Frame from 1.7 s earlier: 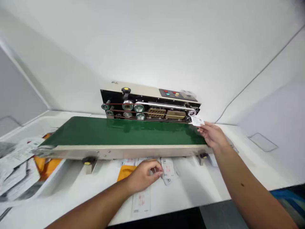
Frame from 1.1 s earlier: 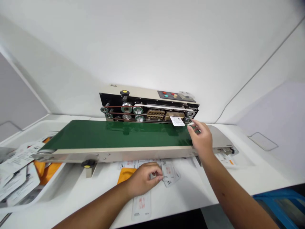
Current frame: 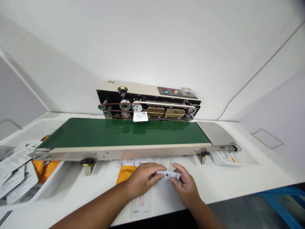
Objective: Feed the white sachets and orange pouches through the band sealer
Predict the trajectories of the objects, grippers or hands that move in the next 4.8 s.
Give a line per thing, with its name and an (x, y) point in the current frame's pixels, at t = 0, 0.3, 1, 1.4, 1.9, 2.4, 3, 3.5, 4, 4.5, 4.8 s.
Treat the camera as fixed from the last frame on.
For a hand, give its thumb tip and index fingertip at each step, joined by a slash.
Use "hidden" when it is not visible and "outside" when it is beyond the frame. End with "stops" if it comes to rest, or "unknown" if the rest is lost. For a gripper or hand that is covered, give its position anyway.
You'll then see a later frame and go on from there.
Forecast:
white sachet: (168, 176) (166, 177) (202, 119) (187, 118) (172, 117) (172, 117) (172, 117) (172, 117) (172, 117) (172, 117) hidden
white sachet: (170, 179) (170, 179) (170, 179) (170, 179) (169, 175) (176, 173) (167, 173) (167, 179) (167, 180) (166, 174) (164, 178)
left hand: (162, 176)/(166, 170) (162, 175)/(161, 172) (161, 177)/(163, 167) (161, 178)/(163, 171) (162, 177)/(163, 176) (161, 176)/(162, 178) (161, 171)/(162, 168) (162, 174)/(161, 170) (163, 174)/(163, 170) (161, 165)/(159, 163) (157, 164)/(158, 156)
right hand: (171, 178)/(170, 167) (174, 175)/(171, 174) (206, 120)/(209, 120) (193, 121)/(194, 118) (168, 180)/(167, 162) (182, 170)/(177, 169) (177, 166)/(173, 166) (177, 173)/(175, 174) (176, 174)/(177, 177) (180, 177)/(174, 168) (160, 218)/(162, 170)

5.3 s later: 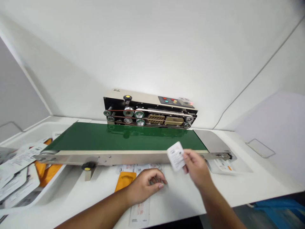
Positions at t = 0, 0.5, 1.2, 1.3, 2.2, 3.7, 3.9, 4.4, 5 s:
white sachet: (176, 156) (190, 127) (168, 125) (168, 125) (168, 125) (168, 125) hidden hidden hidden
white sachet with red stamp: (140, 212) (140, 212) (142, 212) (140, 212) (163, 180) (180, 125) stops
white sachet: (158, 168) (158, 168) (158, 168) (158, 168) (158, 168) (158, 168) (158, 168) (165, 173) (167, 178)
left hand: (164, 185)/(165, 182) (162, 181)/(162, 181) (164, 214)/(155, 202) (164, 213)/(155, 202) (159, 175)/(158, 173) (160, 178)/(159, 175) (160, 177)/(159, 176) (159, 177)/(158, 177) (160, 181)/(164, 171)
right hand: (183, 152)/(179, 154) (193, 127)/(193, 129) (170, 181)/(165, 178) (170, 181)/(164, 179) (167, 178)/(165, 174) unknown

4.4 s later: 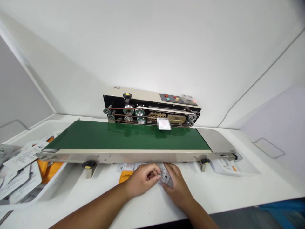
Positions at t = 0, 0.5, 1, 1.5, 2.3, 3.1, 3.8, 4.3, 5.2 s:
white sachet: (165, 175) (167, 180) (167, 180) (186, 163) (191, 125) stops
white sachet: hidden (142, 166) (142, 166) (142, 166) (142, 166) (141, 168) (171, 173) (162, 183) (171, 188)
left hand: (159, 177)/(159, 177) (161, 181)/(165, 171) (161, 179)/(166, 171) (160, 182)/(162, 167) (160, 182)/(163, 174) (146, 185)/(148, 202) (160, 176)/(160, 168) (161, 174)/(160, 178) (163, 178)/(159, 175)
right hand: (165, 182)/(163, 165) (170, 181)/(168, 169) (170, 180)/(170, 168) (186, 168)/(184, 167) unknown

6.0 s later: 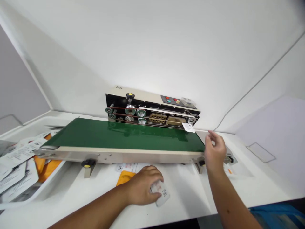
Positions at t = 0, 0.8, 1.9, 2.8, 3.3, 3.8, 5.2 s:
white sachet: (161, 193) (167, 175) (169, 170) (191, 127) (178, 126) stops
orange pouch: (125, 178) (125, 178) (125, 178) (125, 178) (125, 178) (128, 180) (167, 214)
white sachet: (124, 167) (124, 167) (124, 167) (124, 167) (124, 167) (128, 168) (154, 190)
left hand: (158, 197)/(163, 184) (160, 176)/(162, 175) (164, 178)/(157, 176) (161, 182)/(159, 181) outside unknown
right hand: (204, 138)/(205, 133) (171, 178)/(166, 174) (171, 184)/(167, 183) (197, 130)/(197, 128) (138, 202)/(129, 178) (132, 198)/(125, 182) (171, 227)/(157, 210)

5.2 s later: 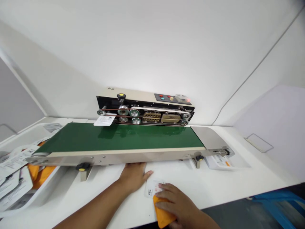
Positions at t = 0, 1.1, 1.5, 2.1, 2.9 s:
orange pouch: (164, 211) (194, 144) (194, 123) (179, 124) (179, 124)
white sachet: (152, 188) (159, 187) (159, 187) (162, 183) (176, 173)
left hand: (151, 173)/(150, 162) (156, 191)/(164, 178) (155, 192)/(164, 177) (159, 191)/(159, 186) (158, 179)/(155, 171)
right hand: (170, 223)/(155, 207) (196, 146)/(199, 137) (197, 124)/(198, 124) (171, 181)/(166, 170) (183, 169)/(178, 164)

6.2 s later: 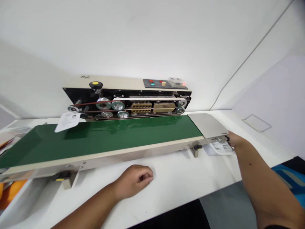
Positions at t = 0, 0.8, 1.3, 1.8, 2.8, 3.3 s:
bunch of white and orange packets: (220, 148) (227, 119) (250, 115) (195, 155) (167, 169) (166, 167)
left hand: (150, 179)/(151, 181) (151, 177)/(149, 180) (151, 178)/(150, 182) (152, 183)/(155, 165) (155, 191)/(163, 183) (154, 185)/(158, 185)
right hand: (215, 130)/(216, 127) (226, 123)/(230, 120) (258, 114)/(262, 111) (203, 158)/(201, 153) (158, 192)/(159, 177) (163, 180)/(156, 171)

